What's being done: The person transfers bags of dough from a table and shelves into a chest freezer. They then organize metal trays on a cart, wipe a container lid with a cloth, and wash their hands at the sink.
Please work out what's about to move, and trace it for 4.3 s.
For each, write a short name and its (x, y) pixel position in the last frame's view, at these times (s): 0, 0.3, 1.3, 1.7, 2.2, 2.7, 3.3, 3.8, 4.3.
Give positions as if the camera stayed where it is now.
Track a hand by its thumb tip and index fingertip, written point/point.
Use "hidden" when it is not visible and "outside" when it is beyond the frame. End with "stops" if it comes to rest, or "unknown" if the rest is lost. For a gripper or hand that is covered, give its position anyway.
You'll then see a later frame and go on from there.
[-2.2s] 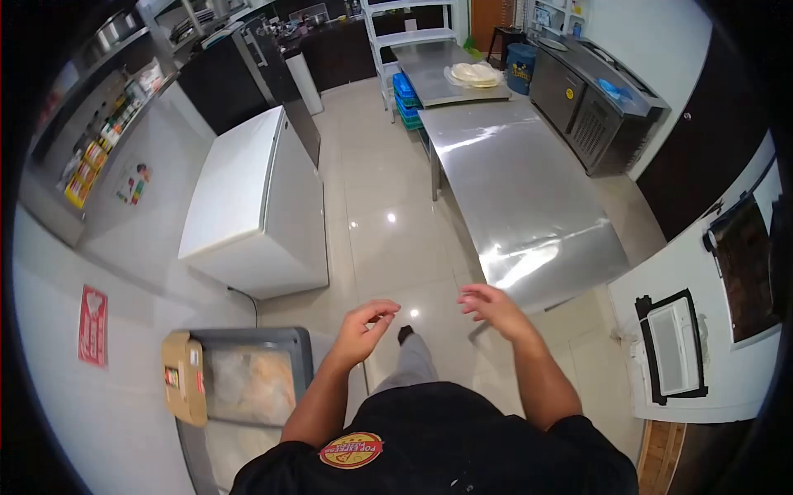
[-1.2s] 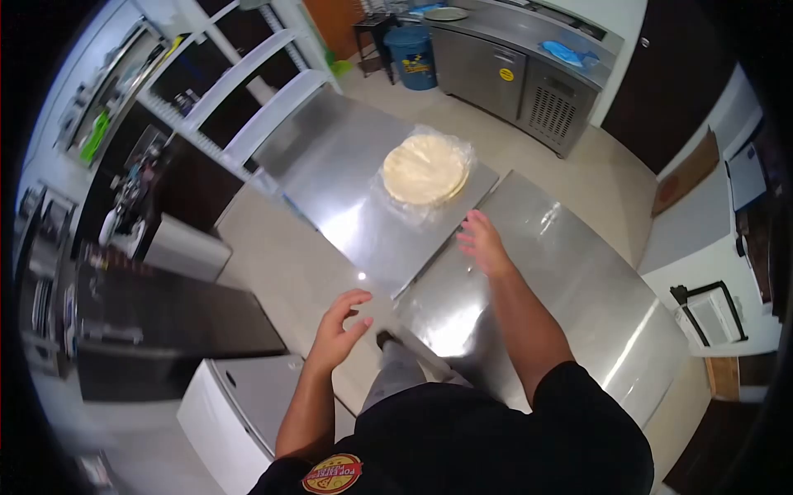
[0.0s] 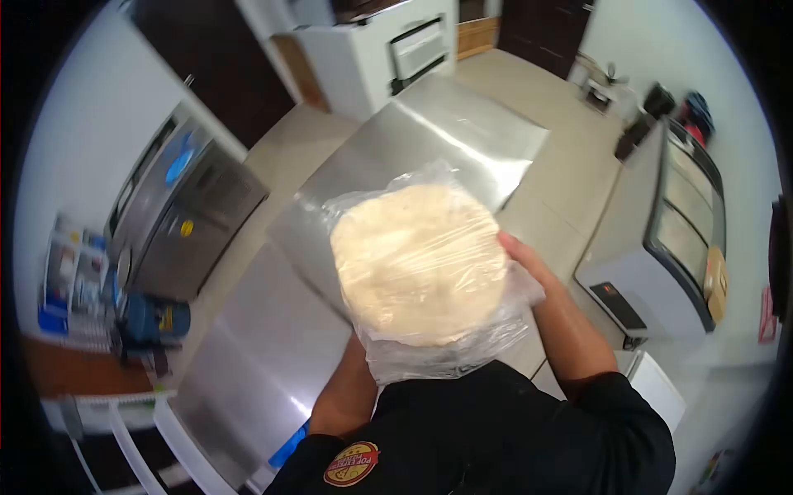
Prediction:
flat dough stack in loose plastic wrap: (419, 266) (552, 243) hidden hidden hidden hidden (684, 172) (662, 120) (668, 117)
brown cardboard pizza box: (715, 285) (715, 285) (702, 294) (704, 297) (701, 323) (670, 356) (678, 362) stops
left hand: (341, 279)/(368, 262) (538, 233)/(558, 234) unknown
right hand: (492, 243)/(468, 233) (597, 256)/(589, 226) (714, 291)/(704, 298) (714, 293)/(708, 304) (704, 321)/(700, 328) (666, 366)/(660, 370) (700, 188)/(695, 186) (678, 129)/(677, 131) (678, 126)/(677, 128)

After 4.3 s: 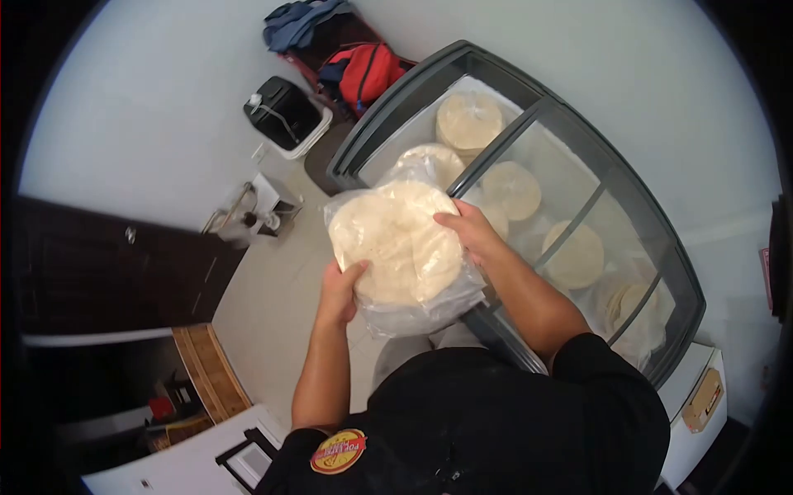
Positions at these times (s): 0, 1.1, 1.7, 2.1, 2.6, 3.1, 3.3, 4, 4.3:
flat dough stack in loose plastic wrap: (396, 245) (457, 90) (394, 158) hidden hidden hidden hidden hidden hidden
left hand: (365, 267)/(363, 248) (411, 97)/(421, 90) (412, 446)/(438, 476) outside outside outside outside outside outside
right hand: (435, 214)/(431, 204) (465, 130)/(487, 126) outside/(452, 479) outside outside outside outside outside outside

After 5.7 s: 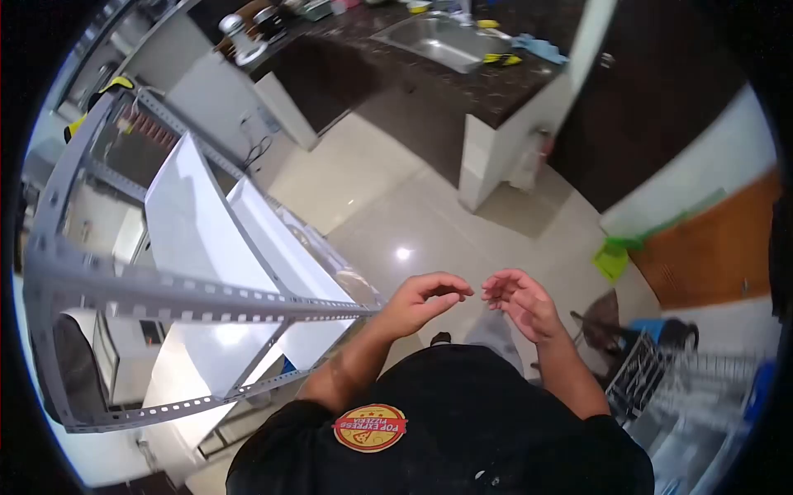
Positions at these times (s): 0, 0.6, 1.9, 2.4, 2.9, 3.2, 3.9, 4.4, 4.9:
tall dough stack in clear bag: hidden (294, 199) (281, 200) (315, 156) (404, 213) (458, 379) outside outside outside
left hand: (456, 299)/(468, 289) (372, 211)/(370, 206) (368, 225)/(364, 233) (390, 232)/(387, 240) (455, 303)/(452, 304) (476, 402)/(468, 392) outside outside outside
right hand: (520, 293)/(498, 274) (374, 176)/(363, 179) (290, 215)/(290, 213) (332, 174)/(331, 172) (410, 207)/(408, 205) (395, 348)/(392, 339) outside outside outside

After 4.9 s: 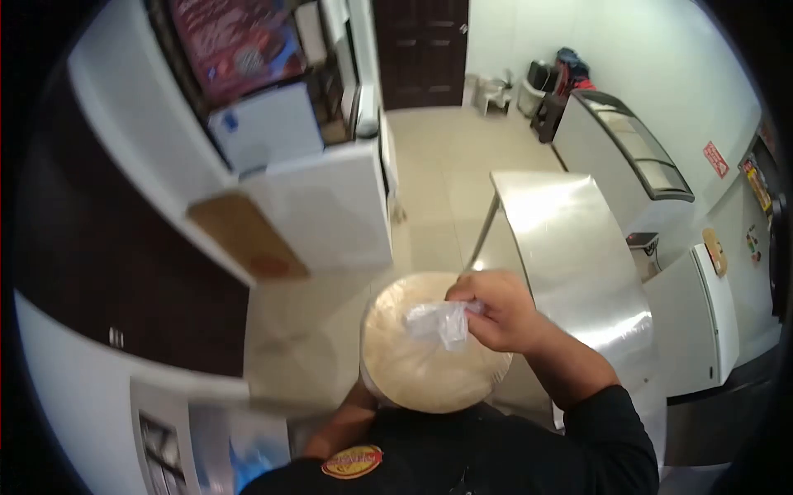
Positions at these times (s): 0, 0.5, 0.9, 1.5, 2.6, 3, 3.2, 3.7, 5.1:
sliding glass freezer lid: (638, 145) (638, 145) (638, 145) (638, 145) (632, 150) (645, 170) stops
tall dough stack in clear bag: (434, 344) (457, 145) (467, 101) (521, 70) (605, 80) (625, 101) (629, 110) (627, 132) (623, 137)
left hand: (404, 375)/(433, 325) (431, 126)/(444, 133) (431, 89)/(448, 96) (526, 55)/(529, 52) (609, 67)/(610, 67) (631, 89)/(631, 89) (635, 99)/(635, 99) (631, 119)/(631, 119) (607, 114)/(609, 118)
right hand: (458, 321)/(454, 312) (474, 83)/(474, 80) (485, 52)/(486, 50) (526, 50)/(526, 49) (606, 110)/(607, 111) (620, 122)/(621, 124) (622, 123)/(624, 124) (625, 122)/(626, 122) (617, 117)/(620, 121)

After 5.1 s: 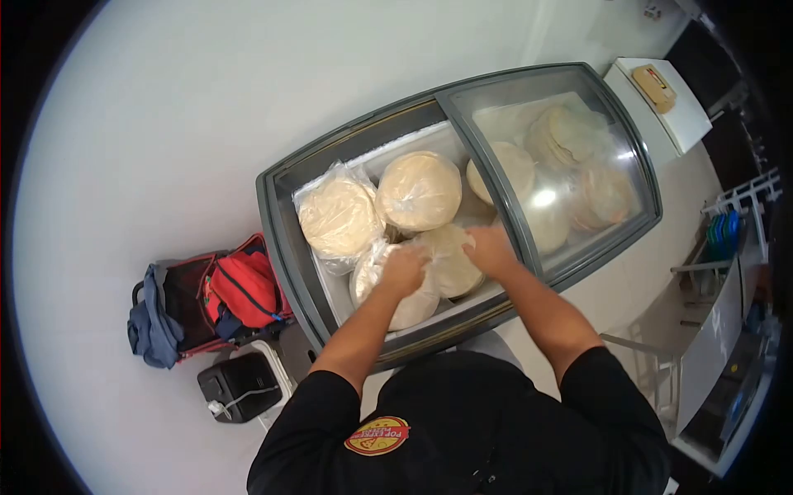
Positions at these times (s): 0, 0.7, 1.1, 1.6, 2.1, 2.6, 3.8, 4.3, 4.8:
left hand: (423, 272)/(429, 260) (427, 297)/(427, 284) (599, 397)/(604, 392) (639, 486)/(641, 484) (680, 488)/(679, 489) (717, 446)/(718, 445) unknown
right hand: (465, 246)/(469, 235) (461, 350)/(466, 338) (571, 448)/(571, 437) outside/(639, 491) outside unknown

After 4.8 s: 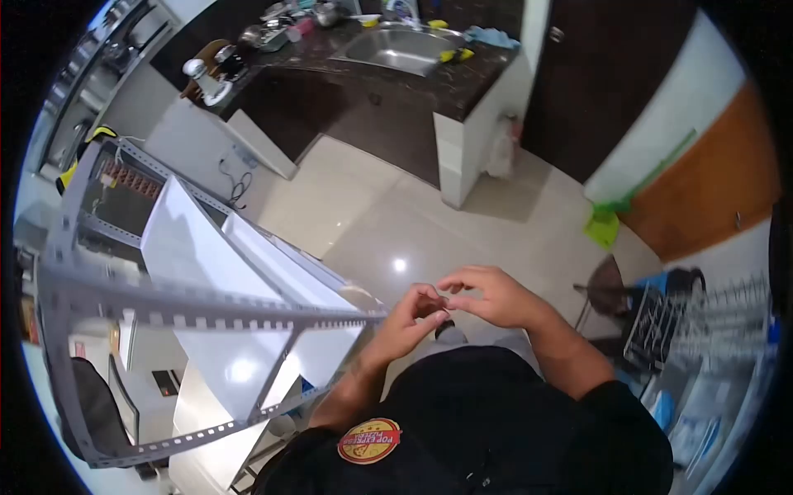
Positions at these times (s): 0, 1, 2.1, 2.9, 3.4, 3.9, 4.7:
tall dough stack in clear bag: (359, 298) (359, 298) (372, 315) (385, 226) (449, 303) (418, 431) outside
left hand: (438, 311)/(446, 299) (389, 270)/(382, 272) (390, 254)/(388, 258) (392, 230)/(388, 234) (464, 324)/(446, 337) (441, 461)/(437, 448) outside
right hand: (455, 303)/(445, 291) (334, 294)/(324, 292) (325, 283)/(323, 287) (366, 208)/(366, 207) (447, 298)/(443, 294) outside outside

